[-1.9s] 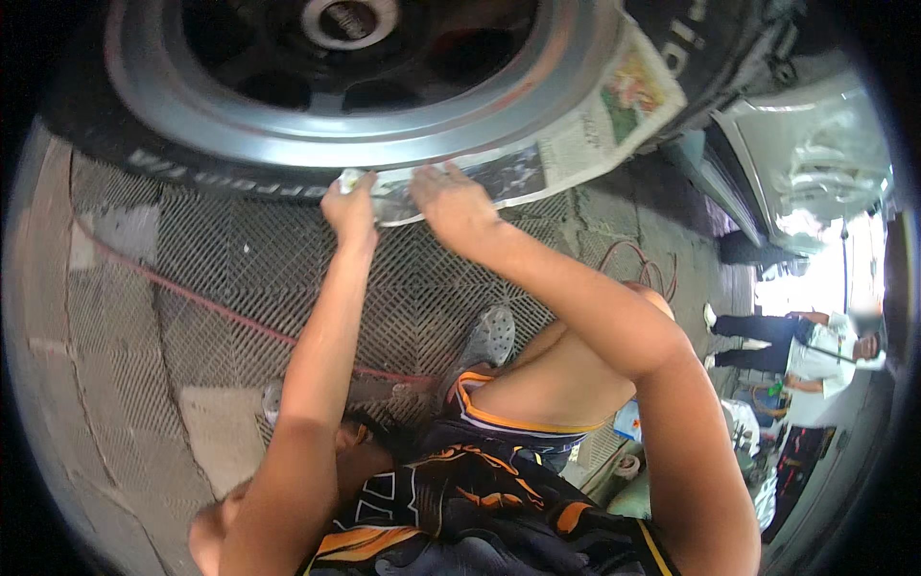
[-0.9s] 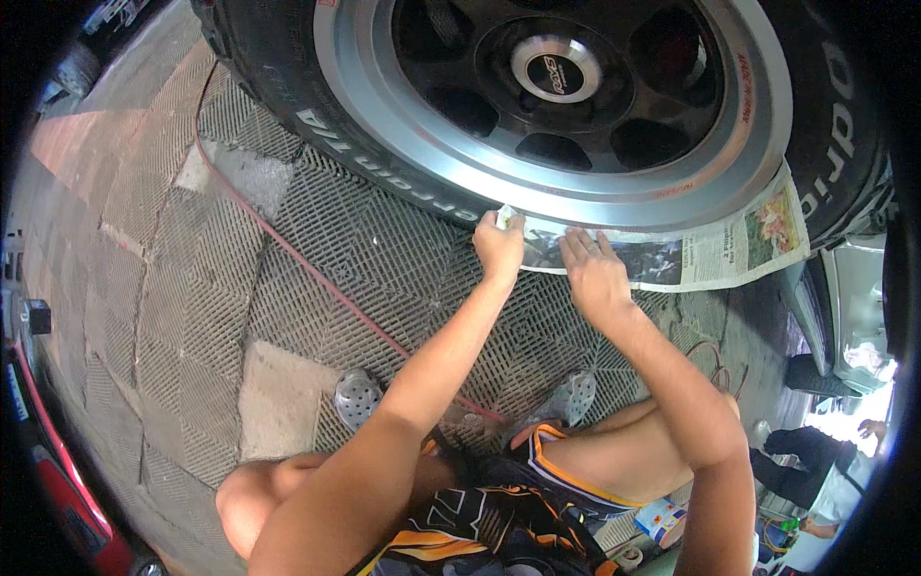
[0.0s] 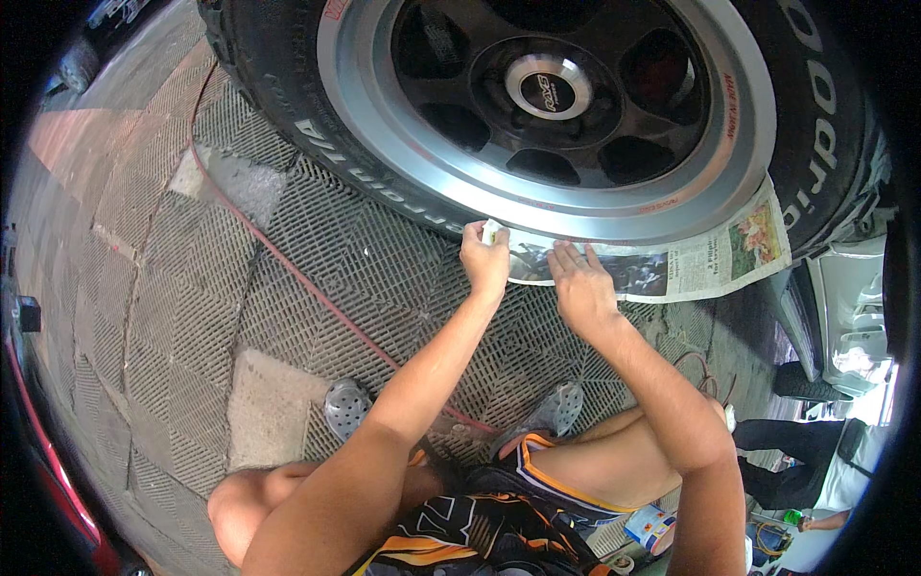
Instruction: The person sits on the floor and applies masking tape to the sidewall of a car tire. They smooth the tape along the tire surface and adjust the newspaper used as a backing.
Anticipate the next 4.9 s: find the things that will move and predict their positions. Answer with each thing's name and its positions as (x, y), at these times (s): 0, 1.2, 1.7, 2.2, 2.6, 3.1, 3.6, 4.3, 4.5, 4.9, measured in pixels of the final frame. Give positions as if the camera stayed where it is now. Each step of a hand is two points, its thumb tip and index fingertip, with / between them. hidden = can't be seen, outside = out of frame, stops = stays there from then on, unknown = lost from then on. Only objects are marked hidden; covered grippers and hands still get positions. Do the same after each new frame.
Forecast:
left hand: (502, 230)/(490, 225) (513, 230)/(505, 223) (551, 258)/(513, 227) (580, 285)/(572, 250) (591, 310)/(592, 259) (570, 276)/(593, 250) (566, 278)/(588, 254) (573, 275)/(592, 252) (569, 276)/(587, 252) (564, 274)/(589, 252)
right hand: (567, 284)/(556, 251) (564, 276)/(556, 249) (614, 286)/(602, 254) (591, 343)/(597, 309) (600, 271)/(607, 266) (602, 270)/(607, 264) (616, 267)/(618, 266) (607, 267)/(615, 260) (568, 326)/(576, 299) (614, 295)/(605, 256)

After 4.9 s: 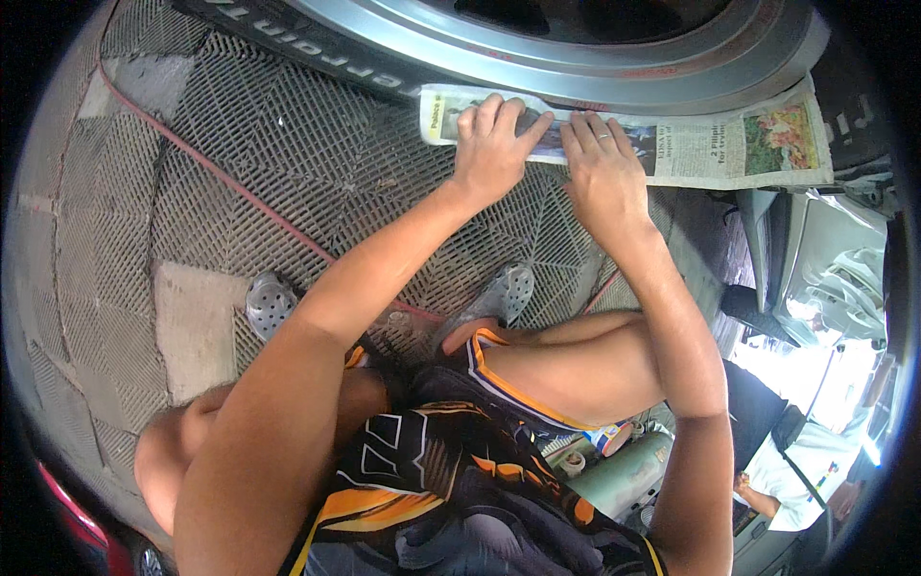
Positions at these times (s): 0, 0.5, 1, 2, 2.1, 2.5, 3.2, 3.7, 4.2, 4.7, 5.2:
folded newspaper strip: (646, 150) (640, 146) (601, 146) (571, 137) (567, 131) (557, 118) (592, 138) (609, 144) (584, 130) (572, 115) (562, 122)
left hand: (517, 138)/(550, 115) (515, 138)/(544, 114) (464, 150)/(507, 106) (357, 53)/(400, 38) (352, 51)/(397, 37) (356, 77)/(402, 43) (399, 154)/(475, 104) (417, 109)/(472, 103) (415, 138)/(468, 108) (542, 81)/(546, 77) (412, 90)/(395, 117)
right hand: (578, 167)/(571, 120) (572, 161)/(562, 120) (468, 195)/(493, 186) (509, 109)/(517, 115) (510, 104)/(521, 110) (512, 98)/(521, 102) (509, 106)/(507, 110) (568, 118)/(567, 132) (530, 109)/(532, 120) (519, 107)/(517, 117) (519, 110)/(518, 117)

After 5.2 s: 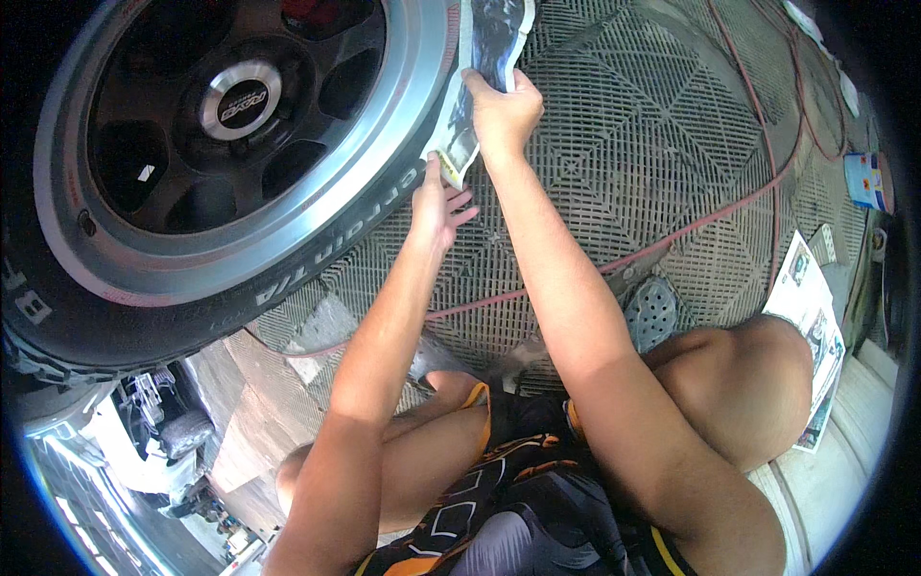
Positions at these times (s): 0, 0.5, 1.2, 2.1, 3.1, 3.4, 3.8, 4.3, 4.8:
folded newspaper strip: (498, 26) (489, 30) (486, 31) (491, 40) (478, 48) (475, 51) (461, 58) (490, 60) (494, 63)
left hand: (427, 154)/(452, 171) (434, 156)/(435, 160) (417, 154)/(420, 155) (411, 150)/(424, 156) (412, 148)/(423, 149) (409, 144)/(420, 146) (405, 145)/(415, 146) (412, 151)/(421, 150) (414, 150)/(424, 159)
right hand: (467, 73)/(479, 73) (457, 71)/(470, 76) (456, 68)/(473, 72) (445, 97)/(473, 86) (438, 105)/(467, 94) (436, 107)/(465, 92) (432, 111)/(464, 92) (487, 96)/(483, 96) (446, 113)/(447, 100)

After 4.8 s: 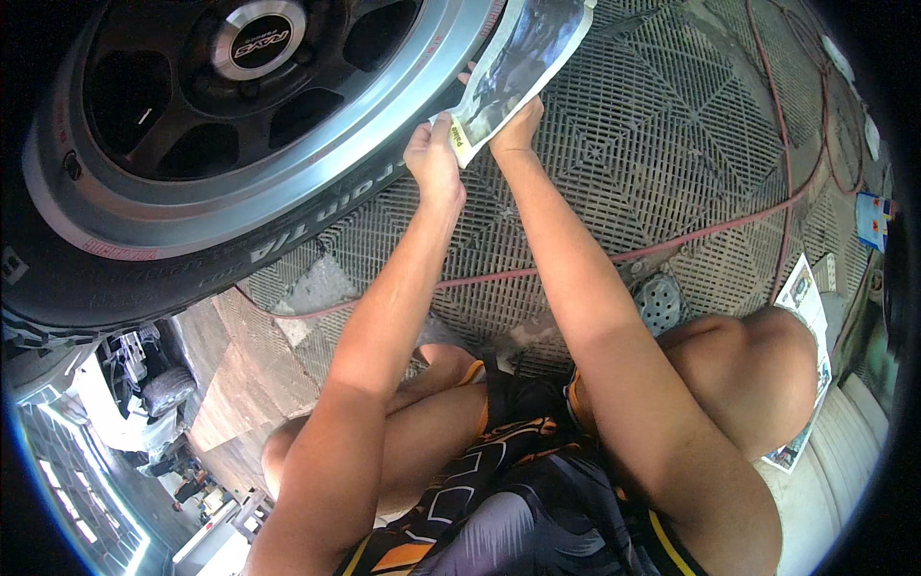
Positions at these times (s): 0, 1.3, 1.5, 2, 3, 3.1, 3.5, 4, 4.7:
folded newspaper strip: (535, 36) (521, 42) (517, 38) (532, 30) (523, 37) (524, 38) (524, 37) stops
right hand: (478, 78)/(480, 66) (474, 82)/(490, 83) (474, 77)/(488, 79) (491, 50)/(506, 55) (477, 63)/(507, 61) stops

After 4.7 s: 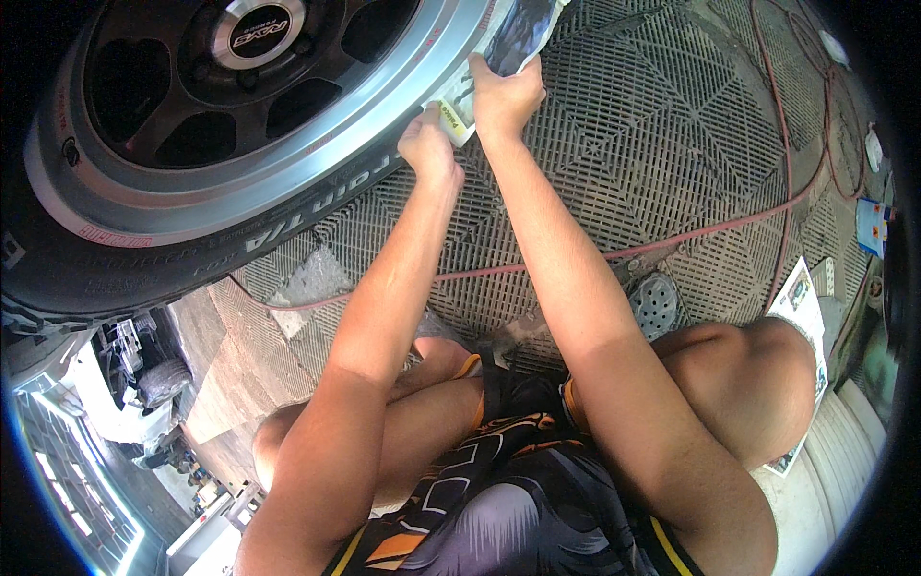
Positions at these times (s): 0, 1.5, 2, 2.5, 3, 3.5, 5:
folded newspaper strip: (524, 24) outside outside outside outside outside (533, 8)
left hand: (428, 104)/(444, 107) (491, 55)/(500, 25) (491, 60)/(494, 28) (503, 112)/(493, 62) (465, 116)/(474, 70) (460, 125)/(469, 78) (434, 107)/(437, 114)
right hand: (473, 54)/(504, 55) (509, 11)/(524, 21) outside/(528, 7) outside/(530, 3) (500, 28)/(515, 28) (497, 34)/(512, 34) (469, 63)/(495, 53)

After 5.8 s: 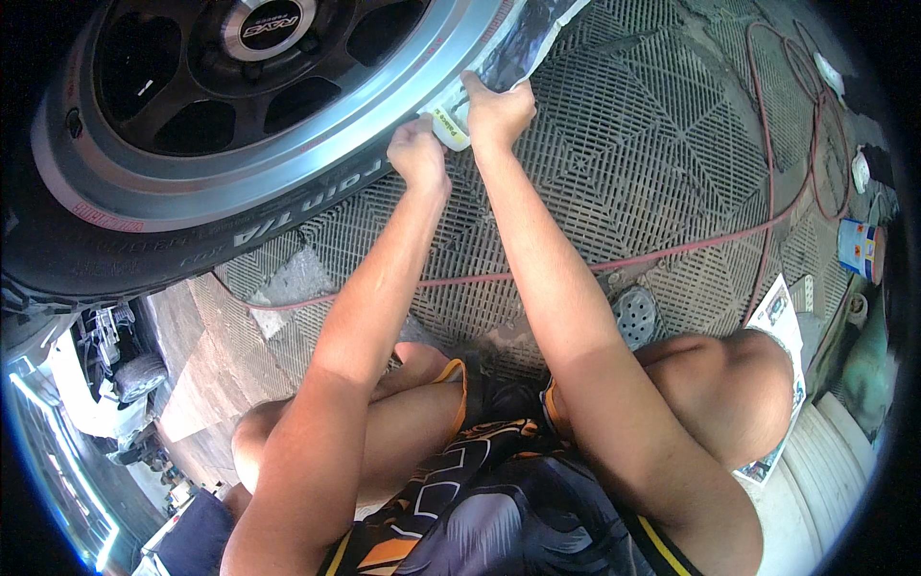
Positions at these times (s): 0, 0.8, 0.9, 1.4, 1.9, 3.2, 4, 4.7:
folded newspaper strip: (527, 33) (522, 40) (521, 40) (519, 40) (518, 41) (548, 3) outside outside
left hand: (424, 114)/(431, 121) (420, 112)/(428, 115) (419, 112)/(427, 114) (417, 112)/(428, 117) (419, 111)/(430, 123) (421, 115)/(433, 124) (494, 87)/(488, 58) (499, 84)/(496, 54)
right hand: (465, 74)/(492, 70) (466, 74)/(491, 72) (466, 73)/(491, 72) (464, 75)/(490, 73) (463, 78)/(490, 71) (469, 72)/(516, 68) unknown

